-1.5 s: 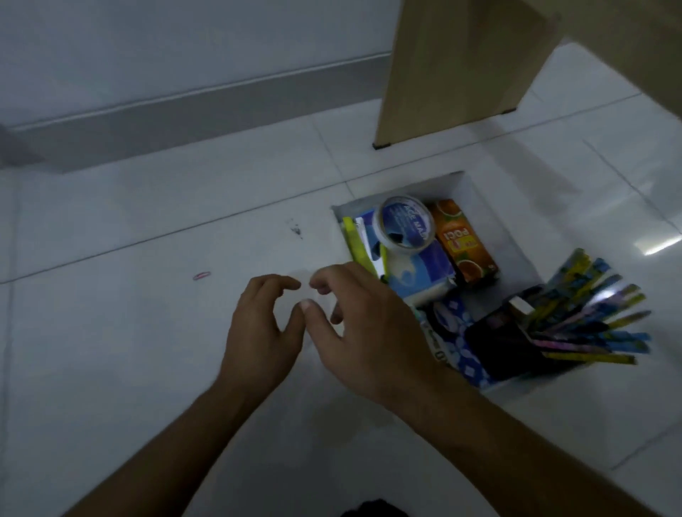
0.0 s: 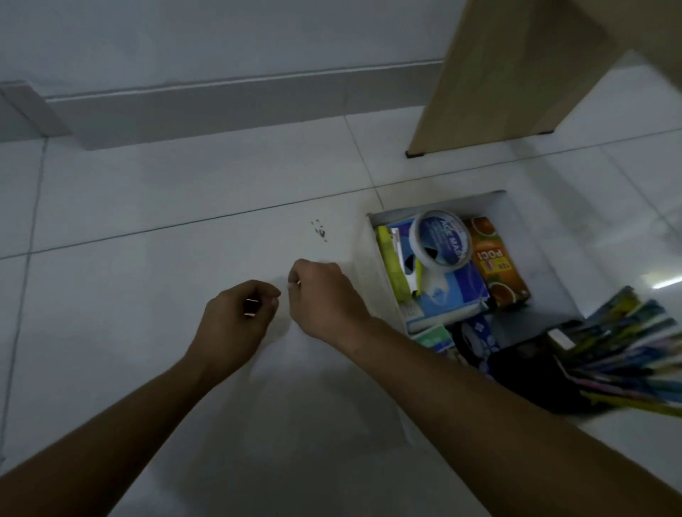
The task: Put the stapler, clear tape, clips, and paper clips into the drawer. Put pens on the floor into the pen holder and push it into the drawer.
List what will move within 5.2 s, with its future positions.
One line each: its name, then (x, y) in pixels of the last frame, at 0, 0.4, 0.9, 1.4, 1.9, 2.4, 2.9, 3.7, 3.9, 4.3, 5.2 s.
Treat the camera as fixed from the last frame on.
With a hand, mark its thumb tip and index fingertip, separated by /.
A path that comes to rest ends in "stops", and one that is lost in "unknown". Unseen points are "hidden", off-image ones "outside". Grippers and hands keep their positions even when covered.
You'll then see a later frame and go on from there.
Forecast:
white cardboard box of stationery: (480, 298) (480, 298) (480, 298) (473, 318) (380, 278) (310, 249) stops
pink paper clip: (253, 302) (450, 328) hidden hidden hidden hidden hidden hidden hidden hidden hidden
left hand: (271, 297)/(279, 294) (419, 330)/(426, 320) (445, 380)/(438, 328) (418, 364)/(416, 309) (324, 320)/(320, 275) (248, 316)/(241, 282) (63, 377)/(38, 314) outside outside outside outside
right hand: (297, 285)/(295, 284) (424, 310)/(419, 313) (507, 397)/(502, 398) (524, 436)/(573, 391) (410, 389)/(461, 330) (326, 337)/(351, 337) (107, 350)/(142, 267) outside outside outside outside

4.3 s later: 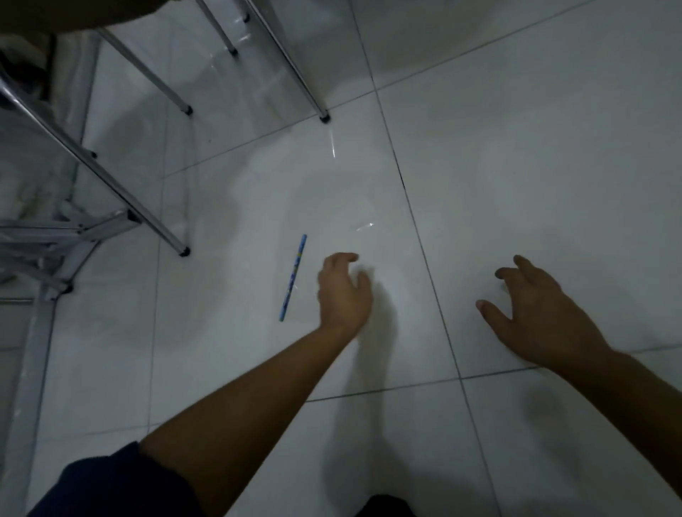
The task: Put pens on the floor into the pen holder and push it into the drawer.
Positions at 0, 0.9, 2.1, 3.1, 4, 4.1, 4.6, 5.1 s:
blue patterned pencil: (293, 277) (460, 278) hidden hidden hidden hidden hidden hidden
left hand: (360, 272)/(357, 257) (444, 288)/(450, 281) unknown
right hand: (480, 305)/(499, 273) (536, 318)/(553, 283) unknown

